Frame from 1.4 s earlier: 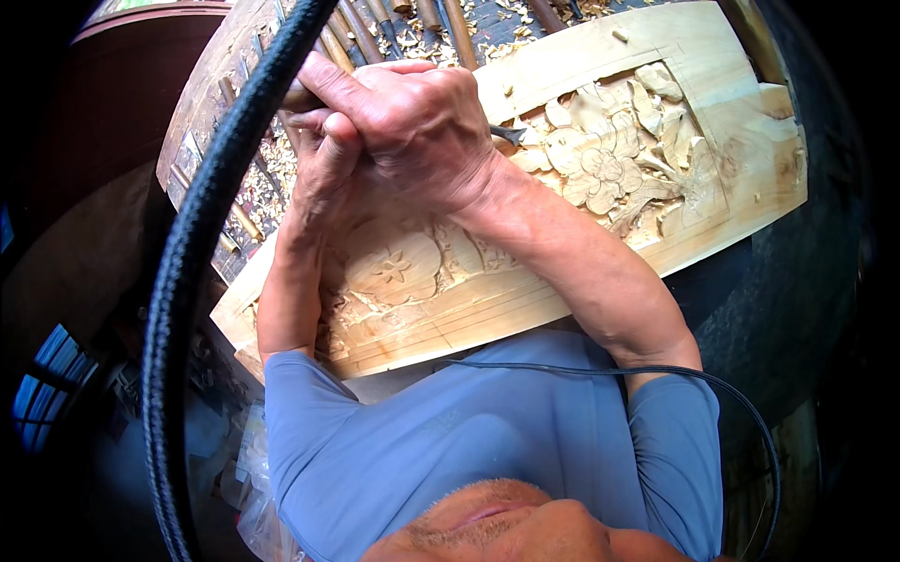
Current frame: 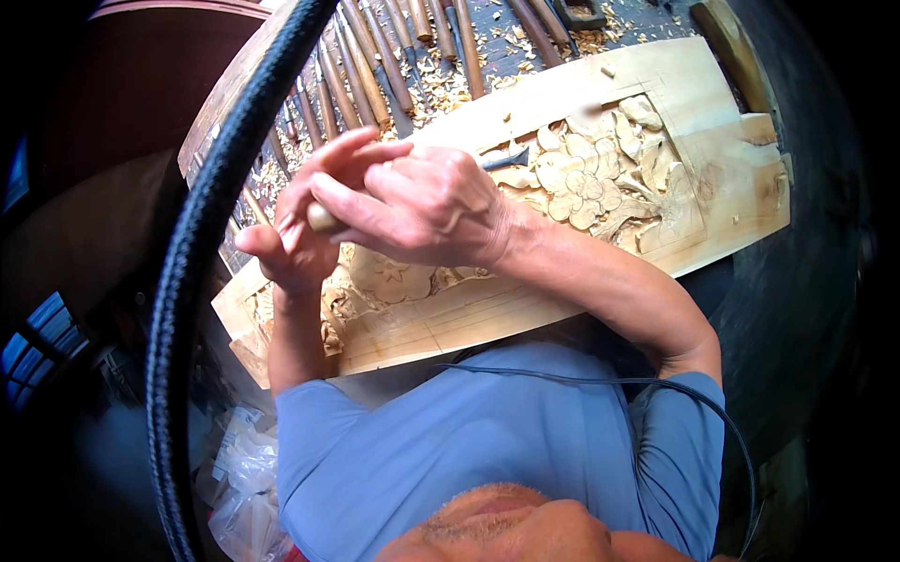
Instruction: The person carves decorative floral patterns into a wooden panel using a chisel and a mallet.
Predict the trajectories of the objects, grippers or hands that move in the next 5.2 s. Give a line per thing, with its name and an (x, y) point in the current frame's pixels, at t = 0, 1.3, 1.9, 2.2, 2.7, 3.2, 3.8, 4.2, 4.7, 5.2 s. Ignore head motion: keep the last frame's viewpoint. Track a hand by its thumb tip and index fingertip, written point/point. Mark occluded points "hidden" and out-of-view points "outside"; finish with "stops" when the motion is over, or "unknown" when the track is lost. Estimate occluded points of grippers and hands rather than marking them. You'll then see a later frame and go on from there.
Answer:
wood-handled carving chisel: (419, 187) (439, 192) (435, 190) (428, 189) (435, 169) (420, 201) (419, 187) (422, 182) (429, 177) (416, 184)
left hand: (212, 249)/(373, 132) (362, 190)/(409, 166) (350, 190)/(404, 162) (280, 185)/(386, 138) (218, 239)/(381, 90) (214, 221)/(354, 137) (472, 277)/(462, 162) (489, 274)/(455, 160) (472, 256)/(458, 157) (436, 249)/(425, 171)
right hand: (342, 218)/(323, 183) (355, 245)/(345, 218) (356, 231)/(345, 214) (357, 213)/(341, 197) (352, 214)/(351, 172) (354, 234)/(333, 201) (346, 247)/(322, 178) (343, 240)/(329, 172) (353, 216)/(336, 158) (343, 223)/(321, 180)

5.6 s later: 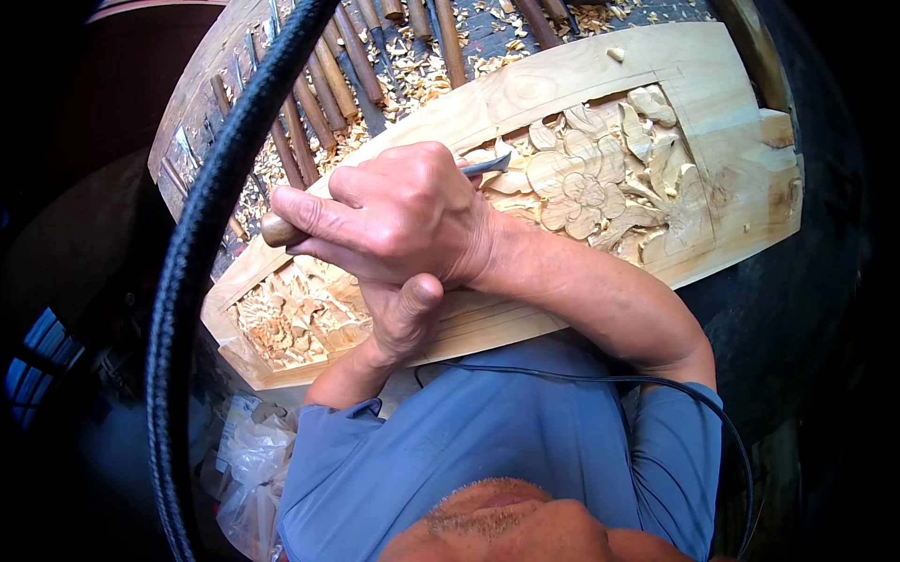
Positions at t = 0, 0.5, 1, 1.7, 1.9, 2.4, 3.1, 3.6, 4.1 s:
wood-handled carving chisel: (388, 195) (394, 195) (393, 197) (393, 204) (401, 197) (414, 265) (455, 124) (433, 177) (412, 177)
left hand: (425, 304)/(405, 167) (444, 298)/(400, 172) (443, 305)/(407, 180) unknown
right hand: (310, 246)/(286, 198) (317, 249)/(281, 201) (317, 256)/(280, 203) (322, 264)/(286, 214) (326, 256)/(291, 199) (333, 345)/(297, 282) (304, 145)/(297, 76) (327, 229)/(354, 189) (302, 261)/(347, 209)

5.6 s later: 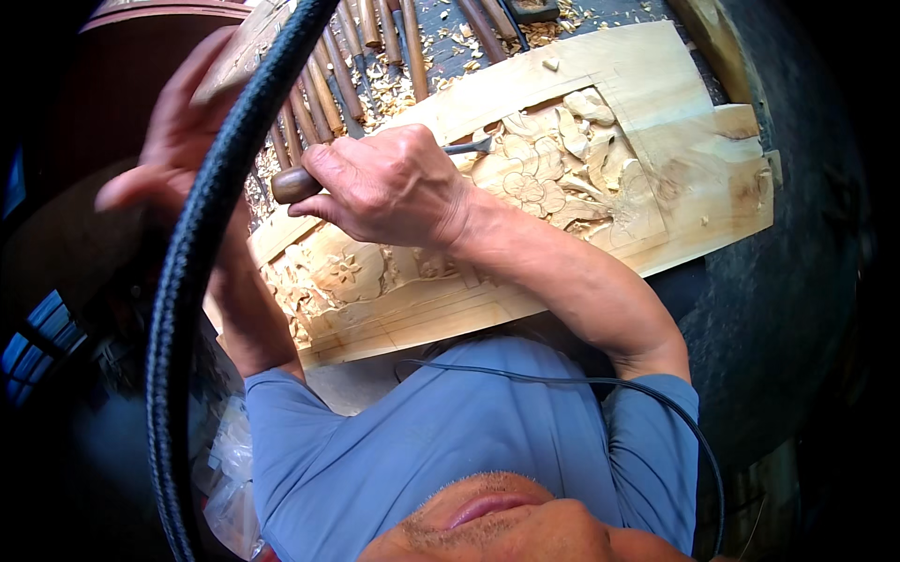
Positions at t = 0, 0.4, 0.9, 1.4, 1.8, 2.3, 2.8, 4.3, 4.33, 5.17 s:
wood-handled carving chisel: (384, 164) (383, 160) (389, 155) (394, 149) (391, 150) (394, 193) (375, 157) (383, 162) stops
left hand: (98, 224)/(236, 42) (81, 210)/(231, 37) (186, 155)/(310, 28) (132, 183)/(288, 37) (93, 183)/(273, 22) (158, 189)/(266, 85) (242, 245)/(311, 128) unknown
right hand: (304, 209)/(328, 176) (303, 199)/(331, 172) (306, 189)/(340, 163) (302, 186)/(330, 158) (305, 184)/(333, 153) (319, 210)/(330, 189) (278, 217)/(282, 157) (315, 219)/(275, 178) (315, 218)/(275, 178) (315, 199)/(273, 167)

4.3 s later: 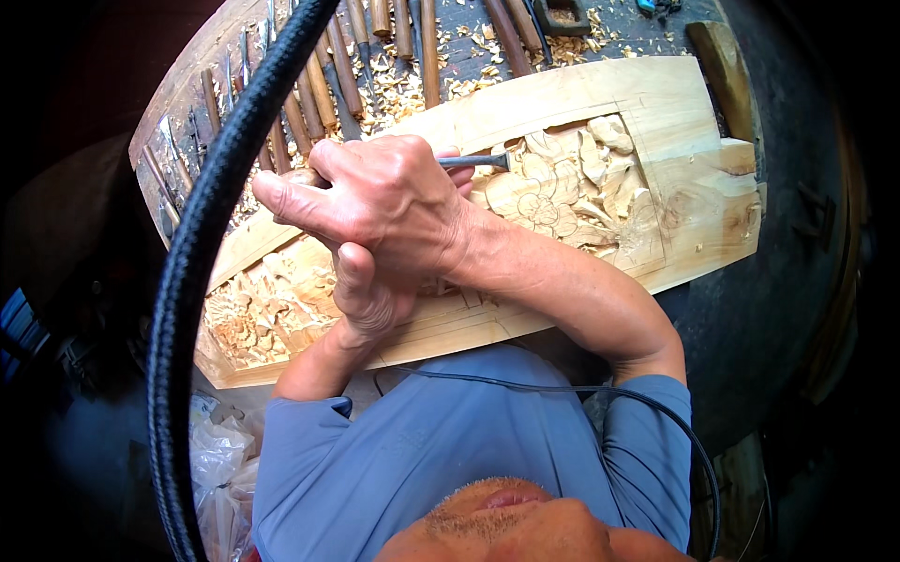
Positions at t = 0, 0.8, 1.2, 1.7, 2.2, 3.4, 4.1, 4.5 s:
wood-handled carving chisel: (394, 171) (397, 167) (404, 175) (406, 182) (405, 198) (401, 171) stops
right hand: (311, 233)/(264, 183) (309, 208)/(261, 168) (317, 208)/(268, 178) (328, 218)/(285, 193) (328, 271)/(270, 227) (305, 198)/(259, 172) (311, 210)/(275, 175) (306, 207)/(280, 166)

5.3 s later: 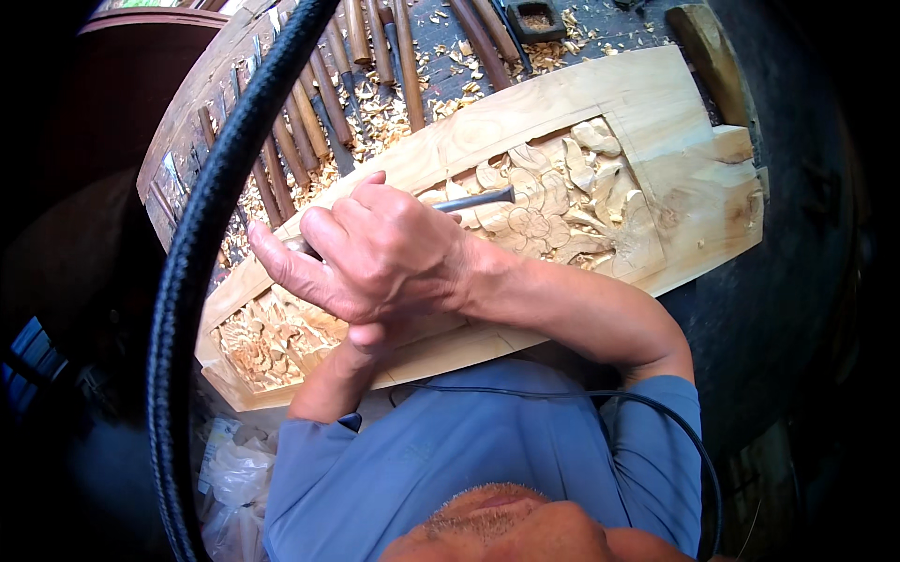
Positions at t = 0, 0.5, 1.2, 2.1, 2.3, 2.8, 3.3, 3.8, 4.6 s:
wood-handled carving chisel: (399, 221) (391, 209) (388, 194) (405, 224) (397, 217) (416, 223) (685, 151) (654, 151) outside
left hand: (388, 319)/(404, 199) (379, 310)/(382, 204) (386, 293)/(381, 189) (335, 297)/(358, 171) (316, 303)/(340, 172) (312, 302)/(371, 190) (475, 268)/(469, 251) (475, 272)/(469, 257) (487, 255)/(487, 243)
right hand: (318, 275)/(270, 225) (302, 258)/(279, 218) (294, 228)/(283, 180) (346, 282)/(330, 245) (339, 280)/(342, 247) (319, 252)/(297, 212) unknown

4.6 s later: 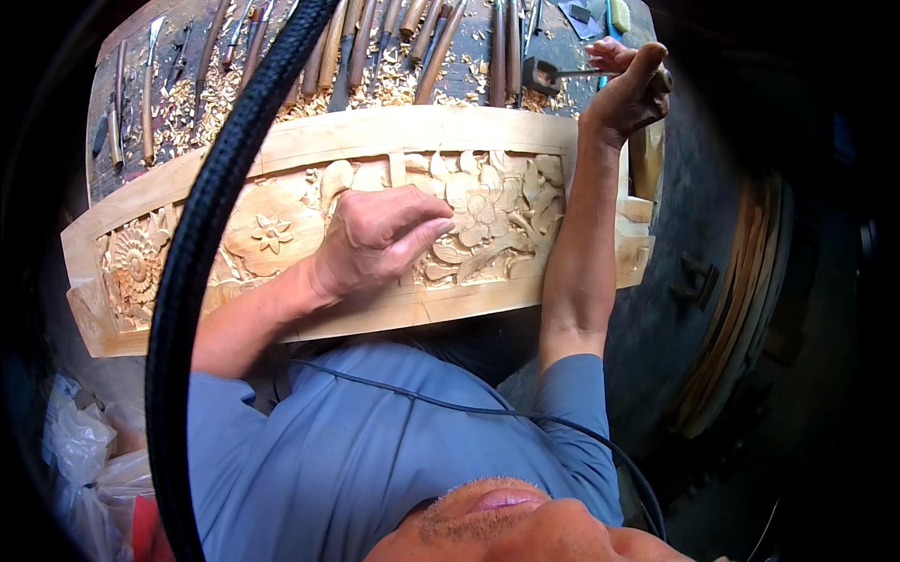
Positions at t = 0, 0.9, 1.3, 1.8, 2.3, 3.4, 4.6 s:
wood-handled carving chisel: (607, 74) (538, 244) (537, 241) (534, 237) (537, 236) (552, 237) (603, 249)
left hand: (439, 225)/(444, 215) (520, 254)/(531, 195) (514, 250)/(523, 193) (513, 243)/(520, 192) (525, 241)/(527, 186) (520, 259)/(533, 190) (519, 282)/(549, 212)
right hand: (663, 49)/(615, 55) (605, 385)/(560, 303) (608, 383)/(561, 294) (607, 369)/(554, 281) (633, 353)/(577, 288) (680, 328)/(592, 284) (724, 368)/(641, 302)

